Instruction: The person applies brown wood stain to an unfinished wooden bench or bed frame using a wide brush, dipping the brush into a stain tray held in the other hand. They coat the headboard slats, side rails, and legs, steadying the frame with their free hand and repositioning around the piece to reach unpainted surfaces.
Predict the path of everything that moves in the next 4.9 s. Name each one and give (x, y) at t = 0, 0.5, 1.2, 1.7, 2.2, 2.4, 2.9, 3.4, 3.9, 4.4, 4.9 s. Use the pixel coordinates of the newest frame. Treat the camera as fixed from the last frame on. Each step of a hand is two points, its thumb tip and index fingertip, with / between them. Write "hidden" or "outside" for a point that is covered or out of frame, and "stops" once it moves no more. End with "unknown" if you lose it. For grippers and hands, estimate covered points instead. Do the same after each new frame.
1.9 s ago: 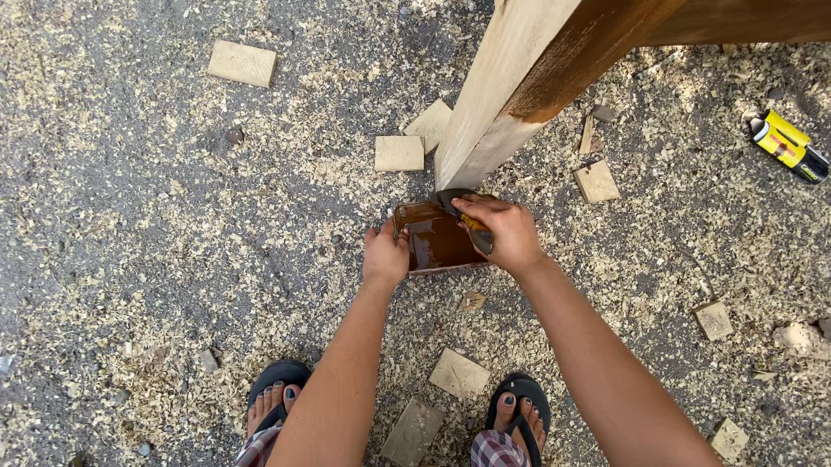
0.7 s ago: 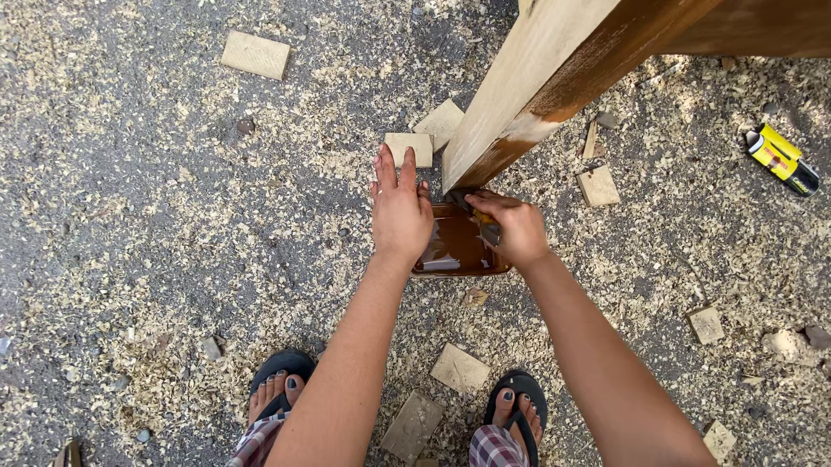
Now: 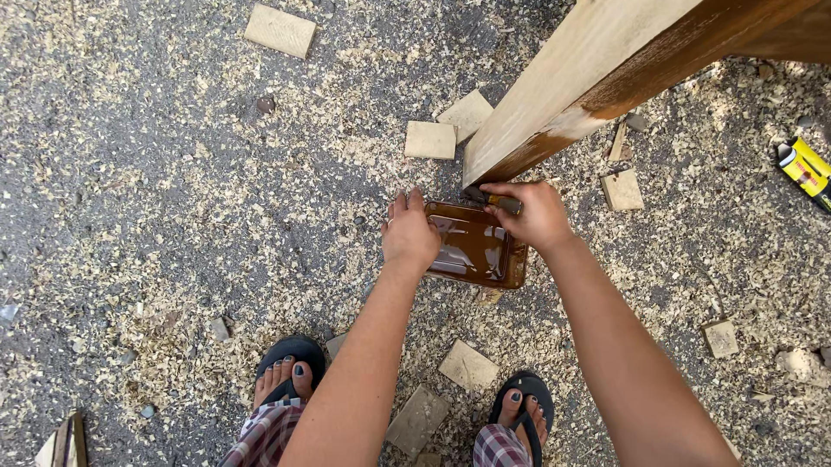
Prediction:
cloth-wrapped brush with yellow and gray handle: (492, 198) (497, 219) (510, 247) (496, 248) (493, 195) (500, 200) (592, 202) (709, 160) (500, 243) (718, 150) (591, 141)
left hand: (429, 227)/(412, 188) (438, 209)/(421, 169) (424, 196)/(409, 154) (422, 198)/(407, 159) (431, 202)/(417, 161) (434, 201)/(420, 161) (450, 191)/(434, 149) (436, 193)/(421, 151) (434, 187)/(420, 147) (414, 128)/(409, 76) (412, 145)/(413, 83)
right hand: (491, 210)/(482, 187) (507, 223)/(489, 197) (505, 243)/(503, 224) (494, 248)/(487, 229) (493, 203)/(484, 180) (498, 209)/(491, 186) (574, 185)/(584, 177) (671, 171)/(706, 158) (507, 241)/(481, 218) (665, 127)/(711, 115) (556, 139)/(569, 122)

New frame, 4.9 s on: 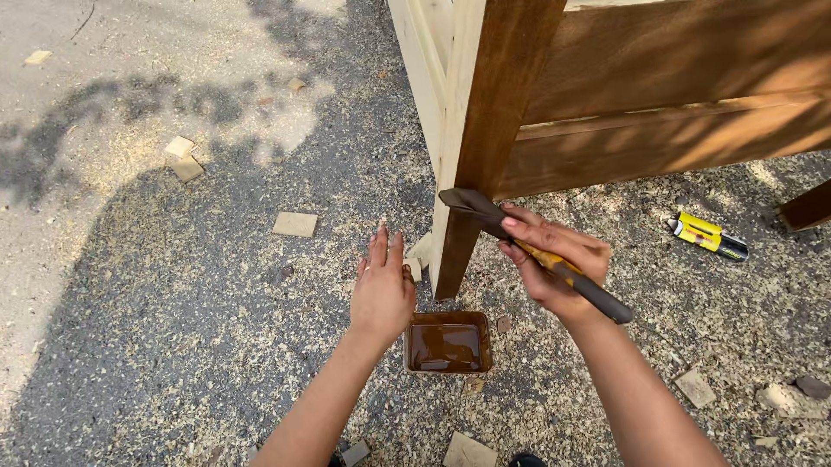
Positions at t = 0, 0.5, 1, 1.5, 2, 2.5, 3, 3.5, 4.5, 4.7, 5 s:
cloth-wrapped brush with yellow and gray handle: (530, 246) (528, 270) (475, 345) (499, 312) (487, 285) (521, 282) (503, 287) (507, 289) (465, 299) (497, 282) (521, 271)
left hand: (402, 276)/(395, 232) (404, 271)/(394, 227) (412, 278)/(404, 235) (421, 324)/(420, 277) (412, 302)/(411, 260) (413, 280)/(408, 237) (406, 286)/(399, 245) (405, 282)/(396, 245) (406, 284)/(398, 245) (410, 283)/(404, 243) (403, 278)/(396, 240)
right hand: (505, 250)/(507, 236) (506, 269)/(512, 254) (477, 354)/(460, 338) (493, 310)/(478, 296) (477, 286)/(467, 268) (512, 265)/(505, 260) (483, 281)/(473, 269) (484, 284)/(474, 276) (476, 311)/(453, 295) (491, 278)/(473, 266) (509, 270)/(495, 265)

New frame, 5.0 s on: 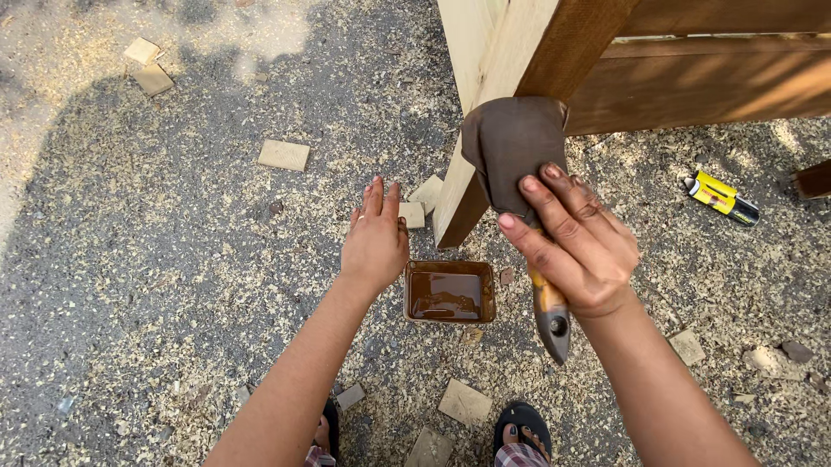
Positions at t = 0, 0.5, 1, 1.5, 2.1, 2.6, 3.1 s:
cloth-wrapped brush with yellow and gray handle: (532, 223) (473, 289) (508, 252) (726, 58) (458, 247) outside outside
left hand: (398, 223)/(392, 183) (399, 228)/(392, 187) (404, 235)/(398, 195) (413, 203)/(405, 161) (392, 193)/(386, 153) (409, 103)/(401, 52) (394, 25)/outside
right hand: (519, 221)/(505, 215) (476, 297)/(455, 280) (506, 245)/(491, 233) (673, 33)/(698, 4) (462, 250)/(443, 236) outside outside

